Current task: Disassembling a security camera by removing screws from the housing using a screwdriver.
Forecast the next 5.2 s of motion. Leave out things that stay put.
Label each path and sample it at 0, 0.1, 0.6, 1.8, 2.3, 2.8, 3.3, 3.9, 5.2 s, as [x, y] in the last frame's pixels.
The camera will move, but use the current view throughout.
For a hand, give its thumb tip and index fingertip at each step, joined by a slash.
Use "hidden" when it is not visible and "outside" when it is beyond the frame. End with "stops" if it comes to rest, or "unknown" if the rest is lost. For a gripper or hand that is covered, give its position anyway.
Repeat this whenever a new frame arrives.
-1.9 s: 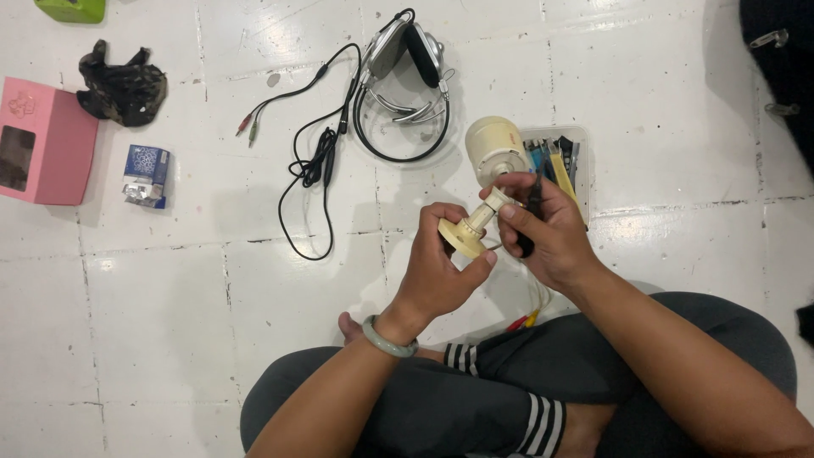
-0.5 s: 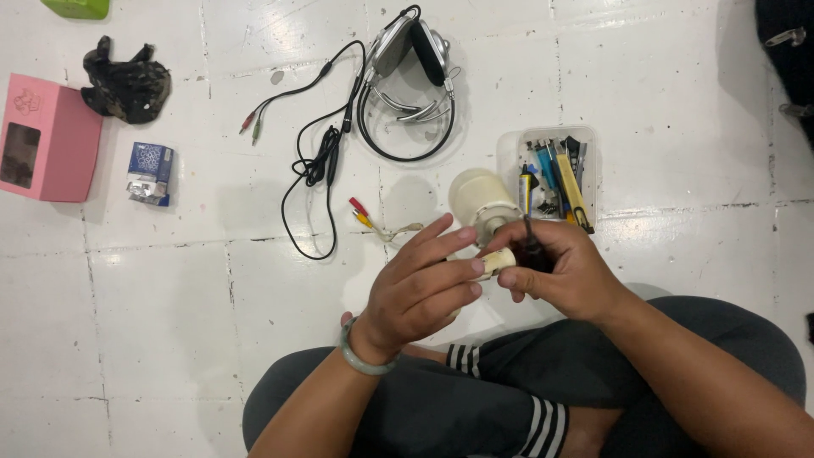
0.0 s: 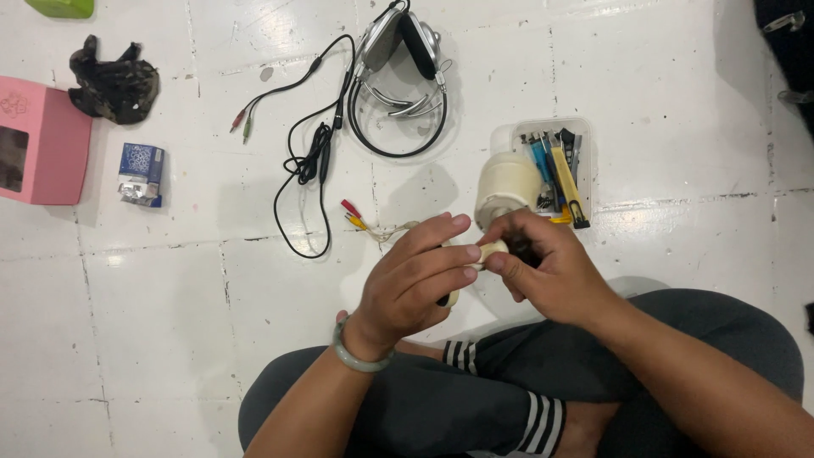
cream security camera: [506, 191] [470, 232] [465, 263] [513, 251] [559, 191] [549, 175] [538, 175] [476, 245] [396, 191]
cream round camera mounting base: [453, 282] [454, 288] [457, 274] [405, 218] [422, 236] [460, 225] [459, 218] [552, 287] [552, 287]
black-handled screwdriver: [523, 249] [516, 265] [521, 264] [583, 198] [648, 169] [636, 168] [624, 172] [551, 219] [504, 208]
left hand: [471, 279]/[485, 273] [467, 285]/[488, 274] [467, 275]/[481, 273] [388, 208]/[416, 185] [393, 211]/[410, 232] [413, 231]/[432, 215] [407, 236]/[429, 208] [502, 307]/[475, 201] [343, 175]/[396, 174]
right hand: [492, 257]/[491, 241] [486, 274]/[468, 263] [486, 301]/[484, 283] [572, 175]/[543, 179] [669, 120]/[640, 128] [655, 122]/[632, 119] [638, 125]/[622, 123] [553, 176]/[528, 174] [493, 212]/[493, 192]

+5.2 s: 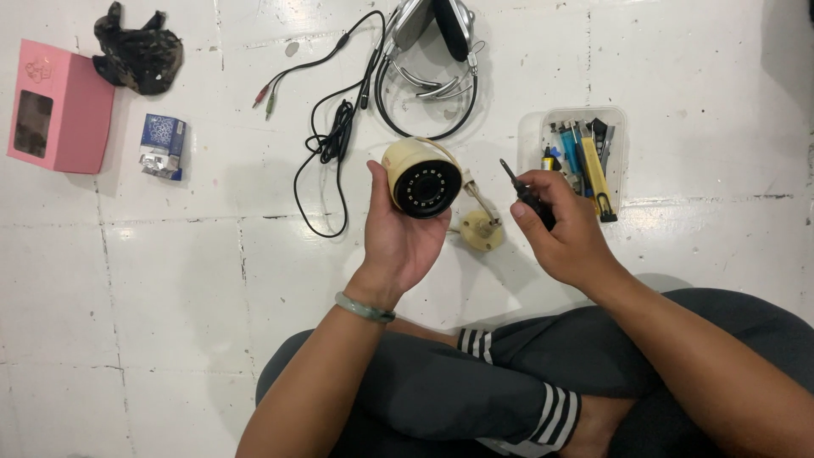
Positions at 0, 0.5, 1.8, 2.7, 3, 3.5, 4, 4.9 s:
cream security camera: [421, 177] [422, 184] [465, 281] [471, 243] [471, 241] [474, 242] [475, 242] [475, 249]
black-handled screwdriver: [530, 200] [535, 210] [561, 186] [534, 201] [529, 199] [520, 189] [540, 192] [594, 239]
clear plastic tool box: [580, 160] [580, 160] [590, 162] [606, 143] stops
left hand: [369, 158]/[421, 160] [380, 162]/[426, 164] [457, 325]/[466, 262] [455, 274]/[484, 223] [458, 268]/[488, 220] [459, 270]/[489, 221] [460, 269]/[490, 220] [480, 273]/[496, 226]
right hand: [519, 203]/[520, 183] [523, 209]/[531, 195] [541, 206]/[562, 197] [536, 213]/[541, 202] [531, 208]/[535, 205] [529, 199]/[529, 192] [538, 206]/[548, 197] [564, 246]/[582, 217]

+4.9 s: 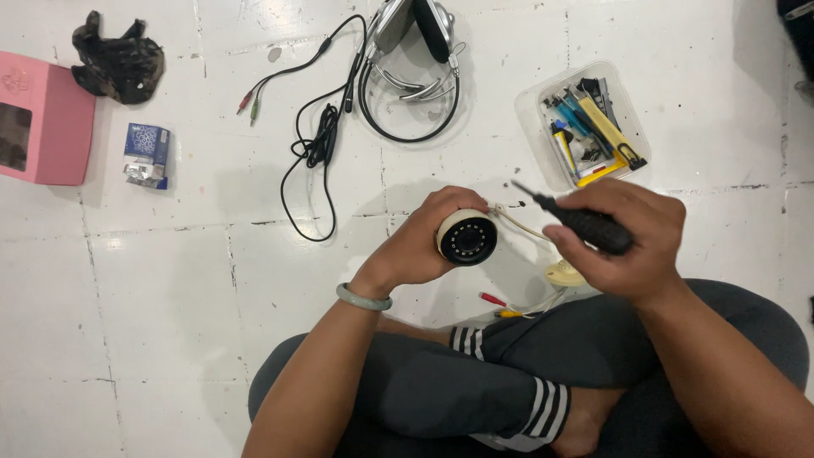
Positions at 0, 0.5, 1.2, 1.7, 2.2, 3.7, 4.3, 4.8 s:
black-handled screwdriver: [580, 221] [525, 265] [518, 270] [521, 259] [593, 142] [568, 171] stops
pale yellow utility knife: [607, 129] [607, 129] [607, 129] [607, 129] [607, 129] [647, 90] [613, 104] [614, 136]
thin screwdriver with pink cap: hidden hidden hidden hidden hidden [615, 117] [584, 134] [590, 149]
left hand: [470, 261]/[484, 213] [472, 260]/[491, 215] [460, 264]/[488, 222] [451, 261]/[478, 214] [456, 263]/[477, 213] [461, 264]/[484, 220] stops
right hand: [551, 229]/[568, 200] [509, 263]/[518, 245] [502, 268]/[512, 249] [509, 260]/[510, 252] [583, 134]/[584, 132] [618, 140]/[626, 143] [595, 151]/[579, 136] [600, 163]/[586, 148]

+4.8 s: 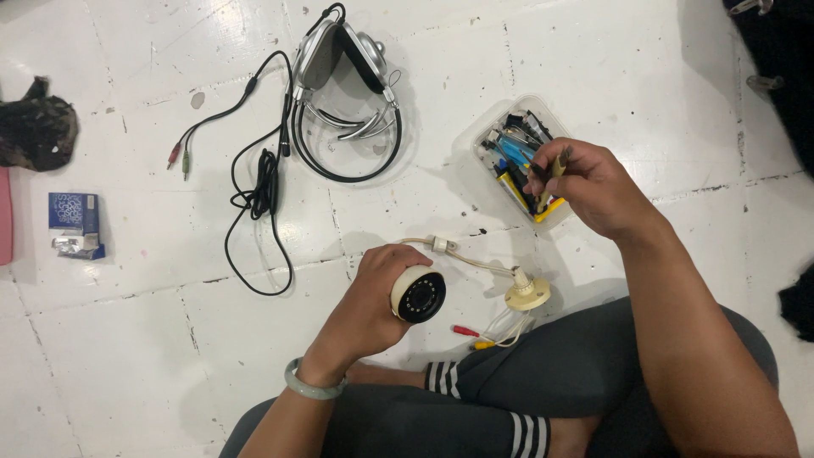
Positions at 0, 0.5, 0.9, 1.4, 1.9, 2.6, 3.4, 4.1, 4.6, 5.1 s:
cream security camera: [416, 293] [416, 294] [417, 293] [416, 293] [415, 293] [415, 289] [414, 291] [410, 265] [422, 290] [424, 311]
pale yellow utility knife: [553, 178] [553, 185] [567, 188] [567, 177] [524, 162] stops
thin screwdriver with pink cap: [539, 173] [540, 174] [573, 133] [570, 119] [567, 129] [558, 164] [561, 169] [565, 175] [529, 234] [532, 374]
left hand: [421, 314]/[432, 271] [423, 317]/[431, 270] [418, 319]/[430, 269] [418, 319]/[430, 269] [417, 318]/[429, 269] [420, 311]/[429, 267] [418, 316]/[430, 264] [430, 306]/[398, 233] [429, 331]/[416, 252] [427, 350]/[428, 275]
right hand: [550, 187]/[535, 173] [546, 191]/[537, 174] [584, 162]/[581, 134] [572, 142]/[572, 120] [578, 144]/[571, 131] [564, 167]/[572, 166] [565, 171]/[568, 166] [572, 189]/[577, 167] [548, 241]/[554, 226] [537, 390]/[535, 375]

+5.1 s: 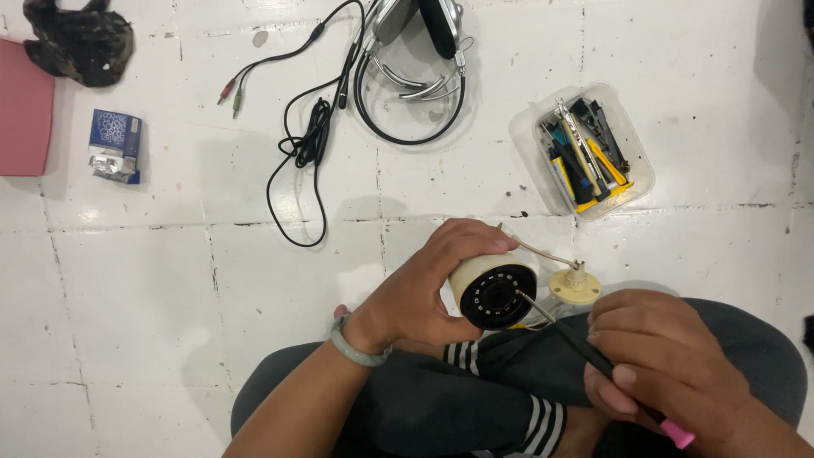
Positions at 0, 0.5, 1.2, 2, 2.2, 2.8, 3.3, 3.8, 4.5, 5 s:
cream security camera: [491, 289] [491, 290] [492, 291] [487, 277] [486, 274] [478, 287] [474, 284] [474, 286] [472, 285] [469, 280]
thin screwdriver with pink cap: [604, 366] [560, 344] [556, 342] [550, 294] [535, 276] [518, 268] [526, 266] [519, 268] [509, 266] [521, 261]
left hand: [484, 329]/[507, 251] [479, 326]/[508, 253] [477, 326]/[509, 256] [471, 310]/[502, 249] [471, 304]/[501, 243] [480, 330]/[493, 251] [474, 328]/[491, 251] [493, 340]/[489, 258] [491, 321]/[484, 255] [490, 317]/[483, 249]
right hand: [606, 384]/[612, 368] [551, 373]/[565, 351] [542, 356]/[557, 352] [550, 304]/[553, 291] [541, 289]/[552, 291] [528, 264]/[527, 267] [517, 277]/[525, 261] [520, 268]/[521, 266] [518, 267]/[515, 268] [512, 267]/[523, 256]

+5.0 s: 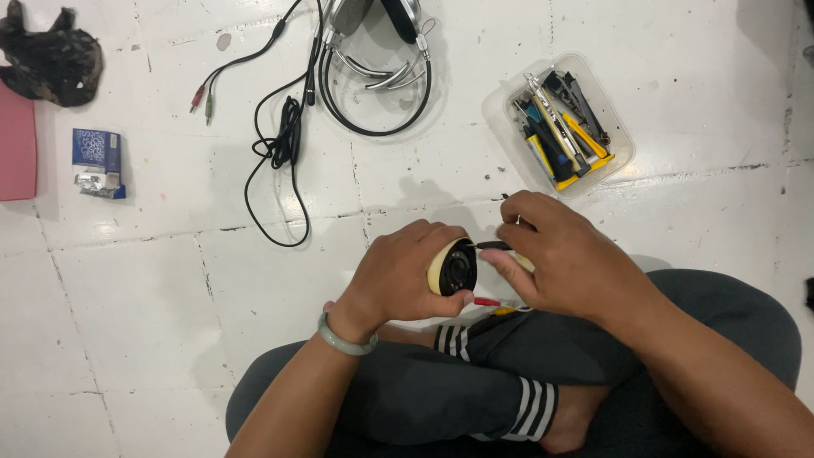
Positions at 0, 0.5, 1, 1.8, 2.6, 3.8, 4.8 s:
thin screwdriver with pink cap: [499, 246] [499, 247] [492, 245] [490, 246] [568, 295] [532, 295] [520, 300]
right hand: [489, 252]/[501, 239] [489, 259]/[508, 243] [496, 248]/[521, 258] [494, 251]/[516, 258] [581, 334]/[586, 298] [513, 299]/[525, 277] [504, 299]/[511, 282]

